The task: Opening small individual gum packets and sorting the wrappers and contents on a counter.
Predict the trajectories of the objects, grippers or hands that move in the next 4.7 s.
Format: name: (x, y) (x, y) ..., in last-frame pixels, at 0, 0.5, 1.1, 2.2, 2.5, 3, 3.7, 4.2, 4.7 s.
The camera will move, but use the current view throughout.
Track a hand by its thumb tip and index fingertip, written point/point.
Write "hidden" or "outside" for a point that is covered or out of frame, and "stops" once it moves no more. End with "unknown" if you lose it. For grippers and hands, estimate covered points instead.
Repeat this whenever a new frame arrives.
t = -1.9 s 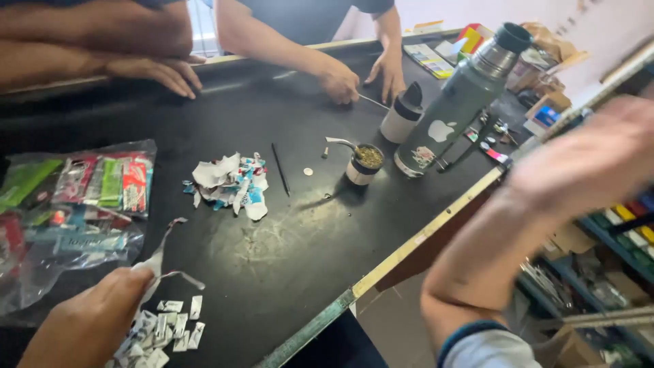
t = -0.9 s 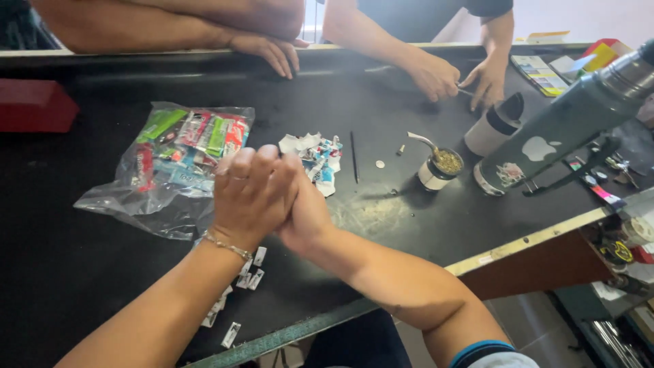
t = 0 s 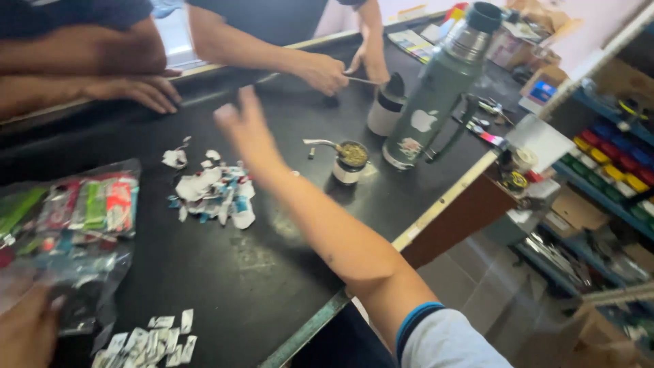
clear plastic bag of gum packets: (63, 240) (62, 248) (81, 239) (32, 259) stops
teal gum packet: hidden hidden hidden (31, 299) (116, 240) (183, 230) (196, 237) (200, 258) (201, 253)
left hand: (69, 305)/(64, 275) (77, 262)/(71, 264) (95, 265)/(72, 256) (61, 316)/(33, 286) (125, 248)/(106, 229) (143, 229)/(145, 248) (187, 249)/(180, 231) (190, 250)/(179, 254) (199, 248)/(187, 259)
right hand: (225, 120)/(243, 93) (196, 210)/(187, 193) (195, 212)/(185, 199) (291, 78)/(277, 52) (145, 251)/(132, 176) (211, 229)/(211, 240) (196, 251)/(185, 226) (203, 255)/(194, 246) (201, 258)/(204, 258)

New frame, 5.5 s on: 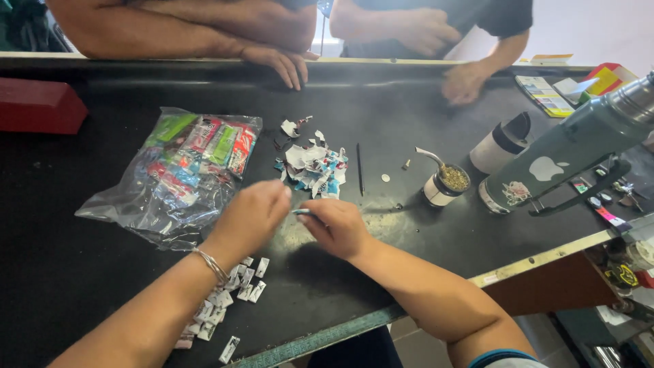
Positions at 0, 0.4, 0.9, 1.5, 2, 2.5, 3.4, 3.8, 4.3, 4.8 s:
teal gum packet: (300, 212) (310, 186) (309, 186) (311, 194) (320, 183) (297, 191) (318, 205) (315, 205) (305, 200) (310, 195)
left hand: (288, 193)/(274, 208) (287, 193)/(288, 188) (306, 189)/(307, 175) (298, 198)/(304, 197) (304, 207)/(301, 206) (285, 197)/(293, 185) (308, 201)/(311, 185) (306, 193)/(306, 189) (294, 182)/(295, 194) (302, 185)/(299, 188)
right hand: (300, 216)/(300, 208) (320, 193)/(313, 185) (322, 189)/(300, 182) (315, 198)/(295, 190) (322, 182)/(321, 174) (303, 197)/(299, 188) (324, 189)/(298, 200) (326, 195)/(298, 203) (317, 199)/(300, 202) (316, 198)/(306, 192)

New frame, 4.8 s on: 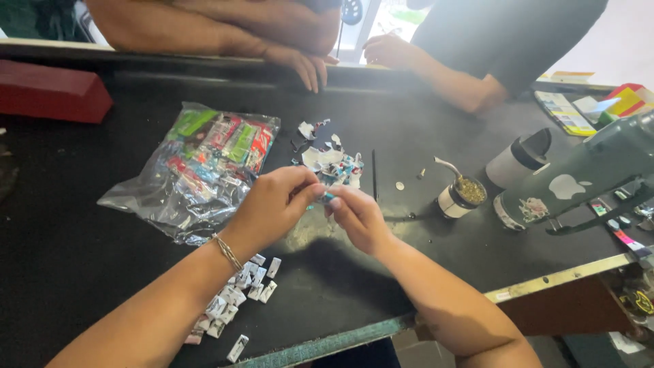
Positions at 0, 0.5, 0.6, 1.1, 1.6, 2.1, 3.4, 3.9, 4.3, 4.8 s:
teal gum packet: (328, 197) (312, 201) (311, 200) (309, 216) (314, 212) (318, 205) (312, 214) (307, 228) (320, 208) (322, 209)
left hand: (322, 187)/(318, 190) (254, 259)/(240, 255) (248, 274)/(234, 257) (299, 226)/(296, 221) (310, 205)/(309, 209) (307, 183)/(307, 181) (302, 171)/(302, 173) (302, 173)/(306, 176) (321, 192)/(320, 176) (315, 188)/(307, 168)
right hand: (333, 201)/(323, 195) (320, 210)/(314, 199) (319, 208)/(313, 196) (310, 221)/(310, 215) (324, 210)/(323, 209) (323, 215)/(331, 196) (317, 221)/(321, 210) (317, 235)/(315, 236) (326, 207)/(332, 212) (326, 210)/(328, 220)

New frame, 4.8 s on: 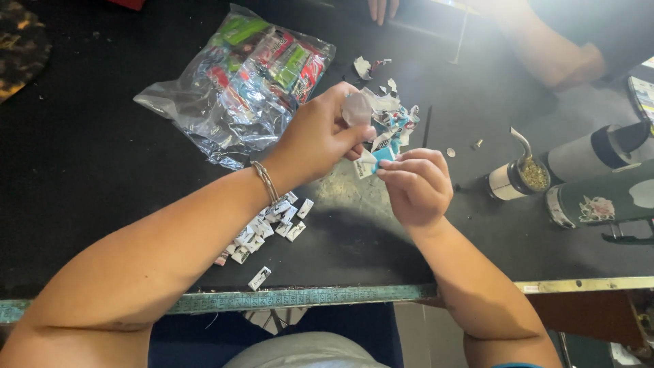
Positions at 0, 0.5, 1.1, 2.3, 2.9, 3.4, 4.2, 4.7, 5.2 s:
teal gum packet: (376, 159) (376, 152) (373, 157) (354, 163) (357, 165) (354, 174) (369, 151) (339, 194) (345, 177)
left hand: (373, 134)/(369, 110) (373, 168)/(373, 144) (373, 139)/(367, 136) (346, 146)/(360, 126) (347, 127)/(355, 120) (342, 119)/(361, 116) (361, 137)/(356, 148) (382, 100)/(380, 83) (344, 185)/(342, 171)
right hand: (380, 161)/(380, 173) (386, 150)/(384, 159) (370, 164)/(375, 170) (361, 167)/(370, 159) (357, 168)/(369, 166) (360, 175)/(368, 188) (354, 173)/(355, 165) (348, 194)/(346, 191) (352, 176)/(352, 178)

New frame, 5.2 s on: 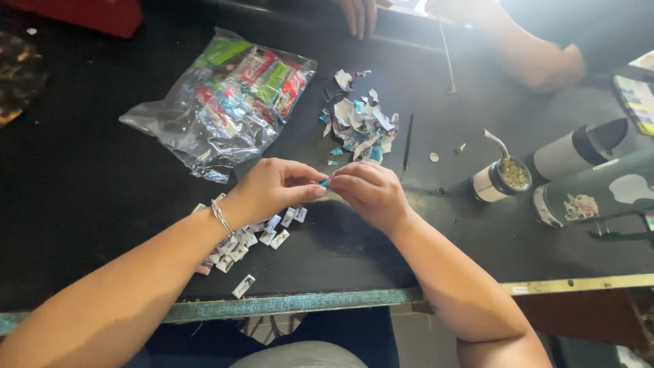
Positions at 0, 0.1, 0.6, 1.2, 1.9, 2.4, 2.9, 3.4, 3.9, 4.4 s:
teal gum packet: (323, 184) (320, 187) (323, 183) (313, 185) (311, 183) (313, 182) (304, 168) (320, 179) (327, 176) (321, 176)
left hand: (322, 192)/(322, 179) (319, 197)/(319, 180) (317, 187)/(317, 179) (308, 168)/(308, 177) (306, 173)/(308, 161) (307, 170)/(305, 162) (301, 162)/(306, 148) (308, 177)/(317, 170) (311, 177)/(320, 168) (319, 184)/(322, 175)
right hand: (330, 183)/(330, 185) (326, 186)/(326, 188) (324, 189)/(329, 192) (318, 192)/(324, 204) (311, 198)/(309, 191) (312, 198)/(313, 195) (312, 193)/(315, 176) (324, 182)/(324, 180) (338, 173)/(342, 179) (326, 182)/(334, 188)

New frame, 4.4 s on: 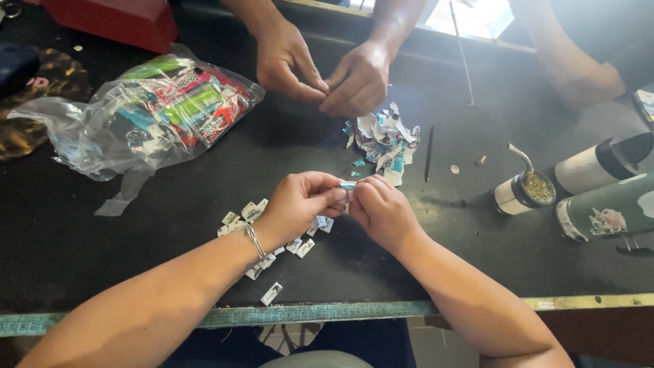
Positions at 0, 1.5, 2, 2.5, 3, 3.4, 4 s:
clear plastic bag of gum packets: (148, 118) (148, 118) (148, 118) (171, 105) (160, 109) (149, 108) (190, 100)
teal gum packet: (346, 188) (321, 154) (343, 193) hidden hidden hidden hidden
left hand: (345, 195)/(348, 186) (309, 161)/(315, 147) (334, 199)/(341, 160) (152, 115)/(150, 122) (97, 157)/(96, 148) (81, 141)/(77, 136) (150, 108)/(151, 105)
right hand: (351, 194)/(359, 200) (329, 210)/(325, 185) (350, 192)/(338, 184) (398, 117)/(402, 96) (384, 156)/(385, 144) (378, 161)/(375, 156) (373, 166)/(371, 161)

